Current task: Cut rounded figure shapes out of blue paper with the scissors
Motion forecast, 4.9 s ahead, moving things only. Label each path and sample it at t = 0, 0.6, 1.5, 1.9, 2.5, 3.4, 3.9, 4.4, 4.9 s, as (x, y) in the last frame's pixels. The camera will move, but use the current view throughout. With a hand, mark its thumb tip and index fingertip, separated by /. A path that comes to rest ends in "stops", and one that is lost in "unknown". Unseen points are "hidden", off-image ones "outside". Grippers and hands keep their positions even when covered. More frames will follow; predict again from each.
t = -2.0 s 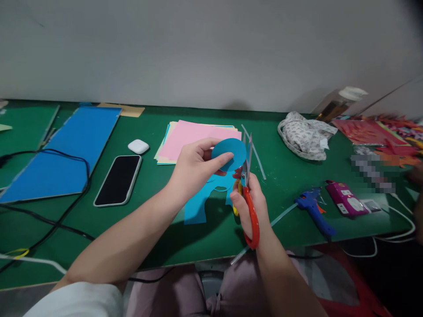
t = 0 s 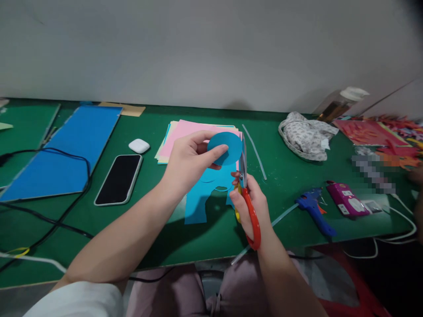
blue paper circle: (225, 148) (223, 147) (222, 145) (221, 144) (219, 143) (217, 141) (215, 140) (214, 139) (227, 154)
scissors with red and yellow handles: (243, 188) (242, 188) (242, 189) (242, 189) (242, 189) (241, 190) (241, 191) (240, 190) (251, 182)
left hand: (230, 146)/(226, 137) (228, 144)/(224, 136) (224, 141)/(221, 133) (224, 140)/(219, 132) (222, 138)/(217, 131) (217, 135)/(212, 126) (215, 134)/(212, 126) (211, 133)/(209, 125) (227, 154)/(226, 142)
right hand: (229, 187)/(231, 175) (229, 188)/(230, 176) (227, 188)/(230, 179) (226, 188)/(229, 179) (226, 188)/(228, 180) (225, 190)/(228, 182) (223, 192)/(226, 184) (224, 191)/(226, 183) (250, 176)/(240, 167)

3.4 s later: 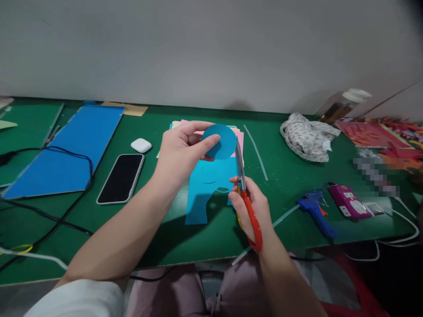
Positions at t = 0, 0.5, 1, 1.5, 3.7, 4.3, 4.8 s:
blue paper circle: (219, 142) (218, 141) (216, 139) (229, 154) hidden (234, 167) (236, 171)
scissors with red and yellow handles: (243, 190) (242, 191) (242, 190) (253, 183) hidden (253, 181) (258, 181)
left hand: (219, 135)/(215, 127) (218, 134)/(215, 126) (213, 133)/(212, 126) (229, 154)/(228, 143) (208, 193)/(218, 174) (237, 162)/(237, 150) (237, 171)/(239, 154)
right hand: (227, 190)/(229, 182) (225, 192)/(228, 184) (226, 191)/(227, 183) (252, 176)/(242, 168) unknown

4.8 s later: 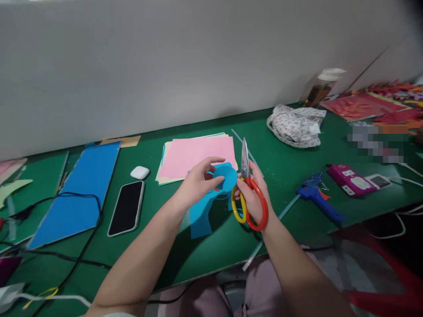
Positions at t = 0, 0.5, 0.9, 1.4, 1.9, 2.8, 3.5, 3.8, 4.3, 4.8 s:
blue paper circle: (225, 178) (227, 182) (215, 164) (215, 166) (210, 167) (210, 169) (207, 165) (205, 172) (202, 177) (204, 179)
scissors with red and yellow handles: (247, 182) (250, 180) (251, 178) (243, 183) (232, 189) (231, 189) (248, 181) (250, 180) (247, 181) (246, 181)
left hand: (225, 178)/(225, 161) (229, 186)/(232, 168) (219, 165)/(216, 163) (217, 161)/(214, 168) (219, 162)/(214, 168) (218, 163)/(214, 174) (195, 151)/(209, 150) (189, 162)/(207, 156) (193, 166)/(207, 160) (191, 166)/(209, 160)
right hand: (235, 178)/(241, 160) (237, 179)/(244, 159) (243, 173)/(246, 162) (230, 181)/(235, 166) (216, 198)/(224, 169) (213, 200)/(223, 169) (239, 174)/(241, 167) (240, 174)/(241, 167) (236, 176)/(238, 168) (236, 176)/(238, 168)

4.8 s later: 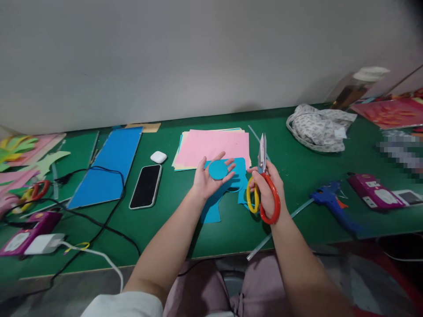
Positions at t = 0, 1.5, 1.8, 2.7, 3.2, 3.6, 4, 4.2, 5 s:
blue paper circle: (218, 170) (255, 172) (258, 165) (239, 154) (234, 150) (238, 157) (232, 156) stops
scissors with red and yellow handles: (262, 176) (277, 176) (275, 178) (259, 180) (255, 182) (258, 180) (255, 183) stops
left hand: (208, 156)/(224, 152) (257, 180)/(263, 152) (260, 163)/(257, 144) (248, 154)/(245, 148) (238, 141)/(229, 157) (244, 150)/(237, 159) (239, 153)/(232, 163) stops
right hand: (253, 170)/(254, 163) (265, 171)/(276, 153) (260, 172)/(271, 154) (243, 186)/(252, 160) (240, 188)/(246, 162) (246, 189)/(249, 162) (243, 196)/(244, 163) stops

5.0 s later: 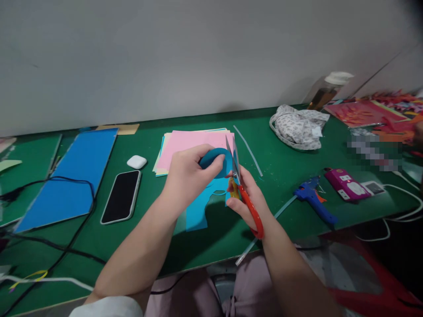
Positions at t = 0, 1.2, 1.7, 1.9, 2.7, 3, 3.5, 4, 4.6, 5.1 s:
blue paper circle: (216, 161) (218, 163) (236, 174) (236, 178) (225, 158) (222, 156) (219, 151) (231, 175) (238, 170) (231, 162)
scissors with red and yellow handles: (239, 186) (242, 185) (260, 180) (261, 180) (245, 184) (248, 182) (252, 180) (261, 177) (256, 180) (255, 180)
left hand: (221, 157)/(216, 166) (225, 157)/(218, 167) (242, 172)/(240, 162) (243, 181)/(243, 164) (235, 160)/(231, 160) (231, 155)/(230, 155) (225, 155)/(228, 146) (235, 180)/(238, 150) (241, 171)/(242, 164) (239, 163)/(231, 136)
right hand: (226, 199)/(229, 165) (228, 186)/(231, 162) (247, 176)/(255, 153) (248, 175)/(255, 152) (226, 194)/(238, 161) (230, 184)/(239, 159) (241, 174)/(244, 161) (250, 173)/(258, 153) (242, 177)/(251, 157) (240, 178)/(249, 157)

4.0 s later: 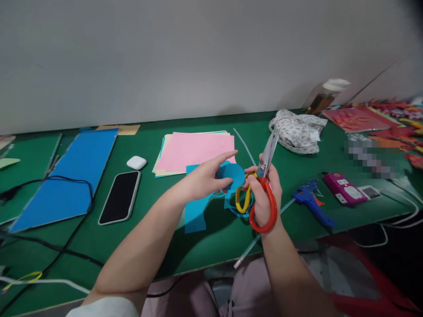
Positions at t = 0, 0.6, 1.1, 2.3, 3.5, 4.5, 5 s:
blue paper circle: (231, 177) (239, 172) (231, 164) (237, 173) (231, 159) stops
scissors with red and yellow handles: (260, 180) (256, 183) (255, 182) (260, 183) (247, 186) stops
left hand: (235, 182)/(238, 152) (241, 174)/(242, 166) (240, 165)/(232, 139) (242, 174)/(242, 156) (236, 161)/(230, 140) (236, 159)/(232, 152) (234, 159)/(230, 149)
right hand: (250, 175)/(258, 156) (242, 179)/(251, 160) (241, 180)/(249, 159) (246, 179)/(258, 158) (228, 194)/(241, 164) (228, 192)/(237, 165) (227, 191)/(237, 164)

